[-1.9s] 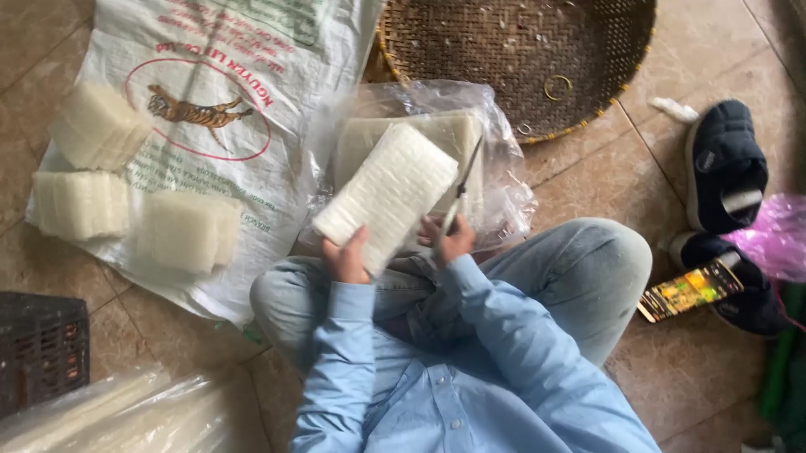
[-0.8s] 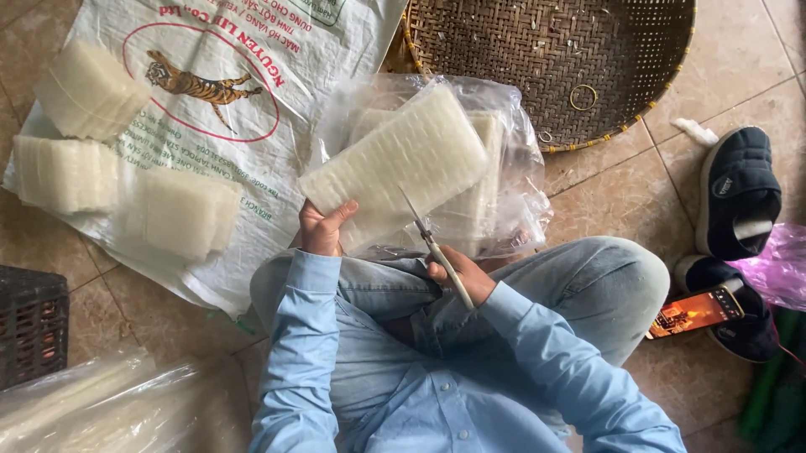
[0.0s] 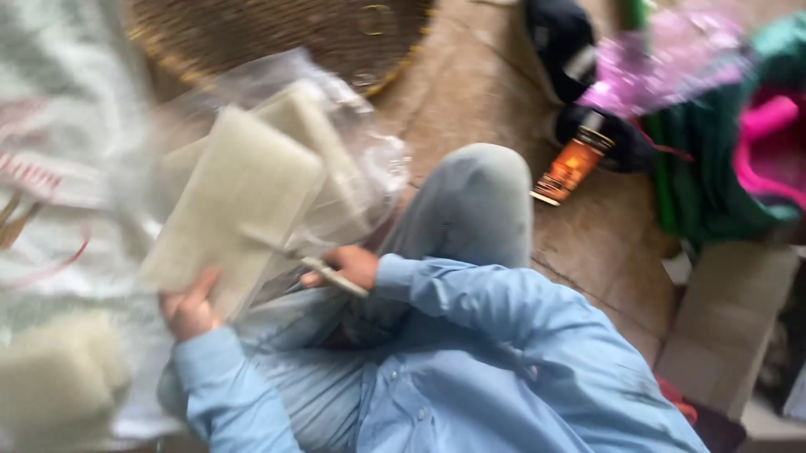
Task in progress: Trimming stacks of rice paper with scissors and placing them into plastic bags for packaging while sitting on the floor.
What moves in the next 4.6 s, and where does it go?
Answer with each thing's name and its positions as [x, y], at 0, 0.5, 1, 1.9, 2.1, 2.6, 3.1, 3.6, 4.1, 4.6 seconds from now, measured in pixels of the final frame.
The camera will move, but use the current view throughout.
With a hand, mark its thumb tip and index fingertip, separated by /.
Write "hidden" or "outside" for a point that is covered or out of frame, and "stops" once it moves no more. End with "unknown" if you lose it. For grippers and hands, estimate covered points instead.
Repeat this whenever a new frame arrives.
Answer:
metal scissors: [302, 260] [293, 257] [290, 252] [279, 239] [275, 238] [273, 237] [258, 225] [265, 224] [274, 184] [261, 190]
thin stack of rice paper sheets: [234, 211] [243, 213] [249, 214] [261, 217] [260, 218] [261, 217] [263, 216] [265, 217] [233, 246] [247, 207]
left hand: [217, 262]/[181, 253] [218, 272]/[191, 248] [226, 272]/[201, 248] [234, 269]/[213, 243] [232, 264]/[211, 246] [231, 262]/[209, 246] [229, 266]/[214, 252] [231, 263]/[217, 253] [226, 261]/[207, 247] [263, 217]/[231, 214]
right hand: [304, 281]/[325, 281] [304, 286]/[328, 284] [300, 277]/[319, 275] [285, 261]/[308, 270] [278, 259]/[307, 273] [278, 261]/[305, 277] [255, 241]/[286, 259] [261, 246]/[288, 258] [290, 220]/[310, 212] [304, 194]/[306, 182]

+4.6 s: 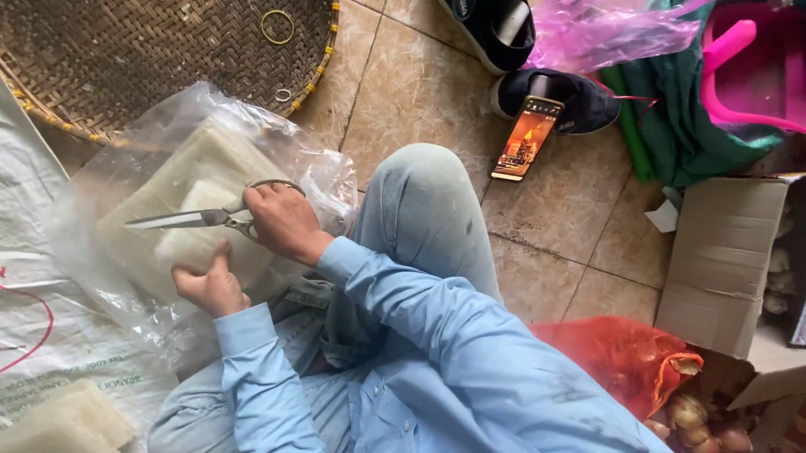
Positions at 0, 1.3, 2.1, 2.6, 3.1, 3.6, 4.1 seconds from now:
metal scissors: [217, 218] [251, 144] [341, 81] [254, 135] stops
thin stack of rice paper sheets: [208, 237] [214, 239] [52, 438] hidden hidden hidden hidden
thick stack of cut rice paper: [66, 422] [66, 422] [66, 422] outside outside outside outside
left hand: [226, 243]/[194, 248] [209, 248]/[170, 262] outside outside outside outside outside
right hand: [257, 214]/[254, 202] [278, 181]/[278, 166] [340, 81]/[355, 69] [7, 417]/outside outside/[26, 410] outside/[33, 402] outside/[29, 403]

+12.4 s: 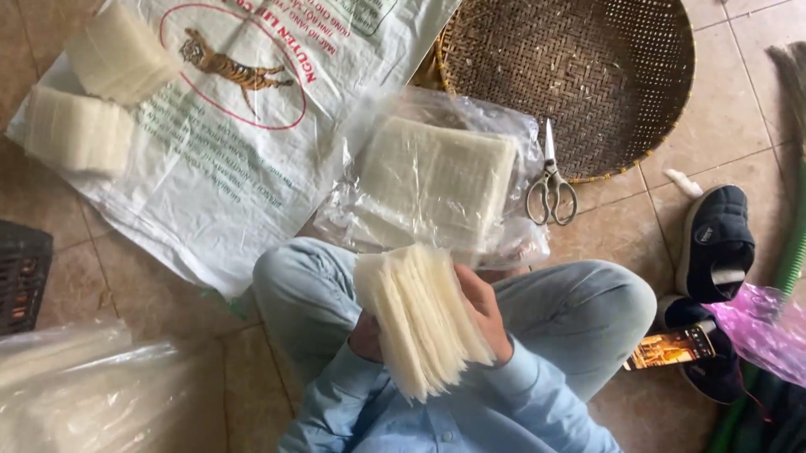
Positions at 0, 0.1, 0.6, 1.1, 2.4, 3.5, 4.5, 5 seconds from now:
thick stack of cut rice paper: [419, 320] [419, 320] [411, 325] [421, 331] [417, 302] [437, 287] [419, 271] [408, 268]
yellow rubber band: hidden hidden hidden hidden [474, 313] hidden [427, 291] [413, 301]
right hand: [450, 295]/[439, 273] [448, 302]/[436, 277] [498, 283]/[468, 252] [489, 391]/[454, 268] [515, 371]/[474, 313] [449, 354]/[439, 282] [448, 363]/[452, 321] [443, 339]/[445, 316]

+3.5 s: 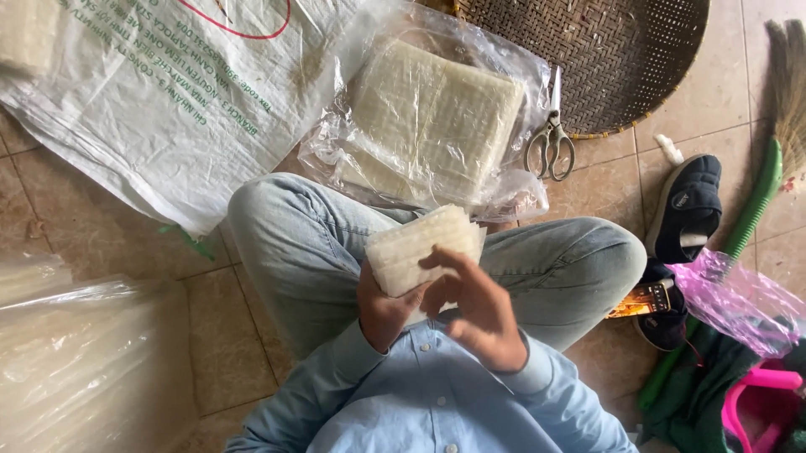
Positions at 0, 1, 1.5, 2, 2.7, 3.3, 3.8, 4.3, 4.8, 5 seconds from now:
thick stack of cut rice paper: [422, 254] [404, 235] [395, 230] [383, 294] [362, 306] [353, 288] [349, 354] [366, 338] [422, 335] [440, 335]
yellow rubber band: hidden [409, 258] [394, 267] [378, 277] [363, 302] [353, 292] hidden hidden hidden hidden
left hand: [429, 288]/[397, 254] [395, 249]/[384, 236] [376, 233]/[366, 234] [394, 322]/[362, 290] [362, 322]/[334, 289] [350, 344]/[317, 292] [337, 349]/[320, 314] [356, 355]/[327, 313] [328, 360]/[321, 325] [337, 352]/[331, 317]
right hand: [444, 331]/[434, 252] [426, 333]/[436, 291] [424, 309]/[430, 287] [417, 301]/[434, 235] [404, 305]/[406, 246] [418, 303]/[406, 244] [403, 333]/[395, 276] [399, 342]/[402, 275] [414, 359]/[432, 282] [424, 357]/[442, 284]

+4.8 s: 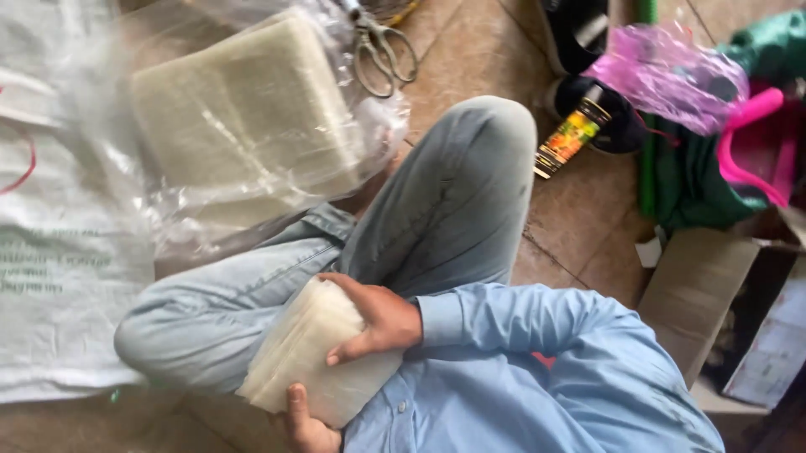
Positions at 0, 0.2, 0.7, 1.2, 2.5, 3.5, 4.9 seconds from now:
thick stack of cut rice paper: [317, 352] [331, 341] [318, 337] hidden outside outside outside
right hand: [341, 363]/[324, 274] [348, 356]/[335, 268] [336, 348]/[322, 260] [301, 298]/[279, 245] [322, 247]/[318, 227] [319, 208]/[329, 207] [315, 151]/[327, 135]

